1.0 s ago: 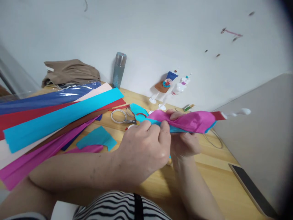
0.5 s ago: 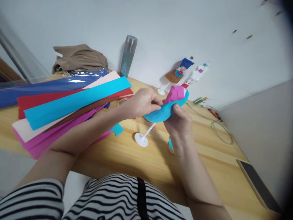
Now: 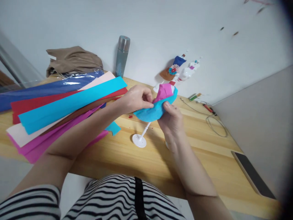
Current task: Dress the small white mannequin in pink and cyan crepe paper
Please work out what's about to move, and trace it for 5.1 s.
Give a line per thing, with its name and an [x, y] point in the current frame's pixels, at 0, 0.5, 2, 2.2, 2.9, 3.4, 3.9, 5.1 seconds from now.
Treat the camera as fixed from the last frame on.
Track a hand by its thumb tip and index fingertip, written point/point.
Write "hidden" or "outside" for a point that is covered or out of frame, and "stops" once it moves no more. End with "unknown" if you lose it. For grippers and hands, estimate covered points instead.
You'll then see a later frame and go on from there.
small white mannequin wrapped in pink and cyan crepe paper: [161, 101] [164, 98] [161, 101] [162, 100] [166, 102] [168, 106] [170, 108] [173, 106]
left hand: [152, 106]/[150, 104] [155, 103]/[152, 106] [158, 99]/[149, 106] [158, 102]/[151, 107] [159, 108]/[159, 105] [161, 113]/[161, 111] [162, 115]/[169, 114] [162, 112]/[159, 107]
right hand: [162, 102]/[160, 103] [162, 101]/[161, 105] [160, 99]/[158, 102] [163, 102]/[159, 101] [187, 101]/[175, 92] [181, 100]/[178, 96] [184, 106]/[177, 95] [189, 95]/[181, 93]

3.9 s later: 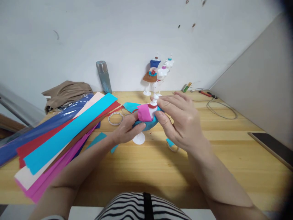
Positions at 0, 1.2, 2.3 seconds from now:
small white mannequin wrapped in pink and cyan crepe paper: [147, 116] [152, 111] [152, 112]
left hand: [145, 124]/[151, 121] [147, 119]/[142, 116] [148, 119]/[140, 122]
right hand: [155, 112]/[146, 104] [159, 100]/[153, 99] [158, 101]/[156, 102]

